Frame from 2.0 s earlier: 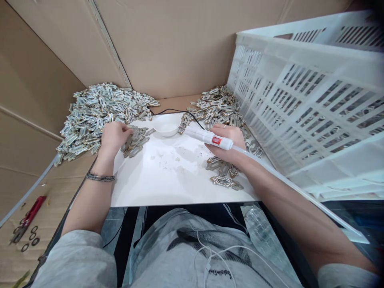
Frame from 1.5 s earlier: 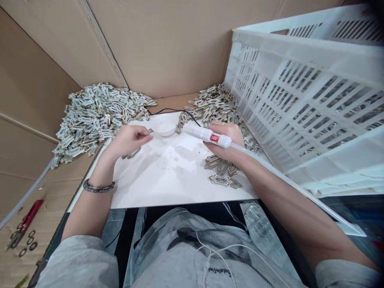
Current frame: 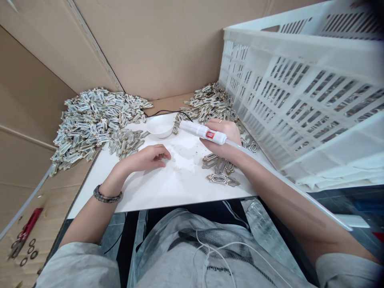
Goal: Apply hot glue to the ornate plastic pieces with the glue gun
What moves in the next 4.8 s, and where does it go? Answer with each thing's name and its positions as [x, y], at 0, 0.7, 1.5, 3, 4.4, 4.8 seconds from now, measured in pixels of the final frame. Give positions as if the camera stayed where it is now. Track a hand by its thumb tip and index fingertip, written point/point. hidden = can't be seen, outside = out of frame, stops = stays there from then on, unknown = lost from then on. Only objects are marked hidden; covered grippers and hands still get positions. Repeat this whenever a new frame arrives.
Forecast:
ornate plastic piece: [222, 179] [225, 180] [195, 177] stops
left hand: [165, 164]/[169, 160] [216, 188]/[227, 175] [192, 180]/[193, 175] [192, 183]/[191, 177] [189, 169]/[187, 170] [187, 168]/[187, 169]

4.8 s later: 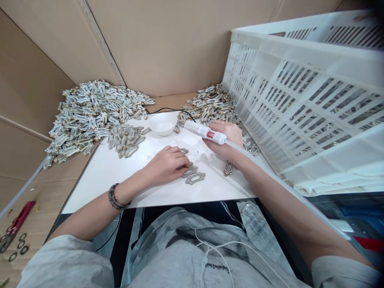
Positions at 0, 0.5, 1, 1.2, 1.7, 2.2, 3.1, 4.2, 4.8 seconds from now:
ornate plastic piece: [196, 178] [195, 177] [193, 180] [191, 179] [185, 178] stops
left hand: [188, 167]/[187, 168] [195, 185]/[205, 167] [194, 183]/[191, 176] [193, 179]/[187, 177] [185, 176]/[199, 163] [165, 155]/[172, 148] [163, 163]/[164, 161] [153, 202]/[167, 196] [154, 202]/[162, 203]

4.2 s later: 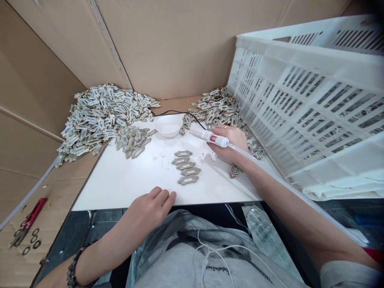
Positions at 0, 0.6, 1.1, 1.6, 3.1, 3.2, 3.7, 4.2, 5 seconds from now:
left hand: [159, 203]/[173, 197] [161, 202]/[168, 203] [182, 146]/[183, 149] [183, 151]/[179, 153] [180, 149]/[176, 151] [179, 149]/[176, 151] [181, 152]/[178, 154] [183, 154]/[180, 154] [181, 149]/[189, 152]

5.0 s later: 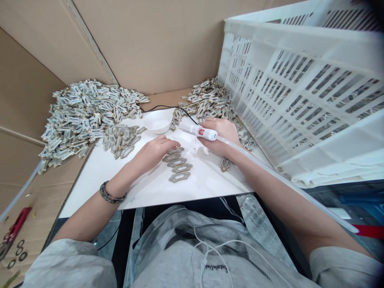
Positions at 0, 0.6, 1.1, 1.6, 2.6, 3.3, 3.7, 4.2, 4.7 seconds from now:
white hot glue gun: [198, 130] [200, 128] [199, 128] [200, 128] [200, 127] [200, 128] [200, 127] [215, 111] [214, 111]
left hand: [170, 146]/[179, 148] [187, 163]/[183, 159] [161, 145]/[169, 147] unknown
right hand: [200, 134]/[204, 138] [201, 132]/[205, 136] [202, 133]/[204, 137] [202, 133]/[204, 137] [201, 131]/[205, 137] [202, 131]/[206, 137] [203, 131]/[207, 136] [211, 117]/[218, 123] [210, 117]/[218, 124]

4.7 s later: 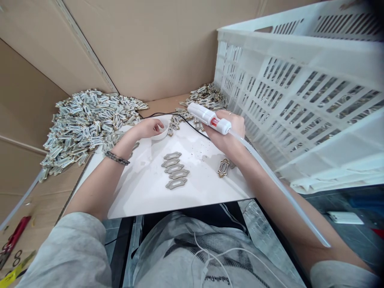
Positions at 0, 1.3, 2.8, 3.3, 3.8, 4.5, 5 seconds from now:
white hot glue gun: [209, 118] [206, 119] [204, 125] stops
left hand: [159, 133]/[163, 129] [164, 128]/[158, 131] [154, 149]/[153, 149] [153, 147]/[154, 146] [152, 144]/[153, 144] [178, 173]/[178, 175] [172, 156]/[174, 154]
right hand: [205, 124]/[213, 130] [204, 124]/[207, 129] [203, 130]/[208, 135] stops

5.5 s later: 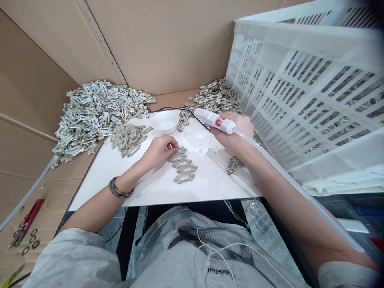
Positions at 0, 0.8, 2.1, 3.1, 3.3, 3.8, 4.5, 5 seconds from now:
ornate plastic piece: [179, 150] [161, 130] [168, 136] [170, 140] [171, 142] [172, 142] [174, 142] [170, 134]
left hand: [175, 150]/[177, 150] [164, 126]/[162, 132] [175, 137]/[169, 137] [179, 144]/[172, 139] [179, 146]/[173, 140] [180, 148]/[174, 141] [183, 145]/[175, 145] [177, 136]/[177, 137]
right hand: [214, 126]/[218, 132] [214, 126]/[218, 132] [214, 127]/[220, 132] [213, 127]/[217, 132] [214, 127]/[217, 132] [213, 127]/[217, 132] [214, 128]/[219, 132] [204, 130]/[218, 135]

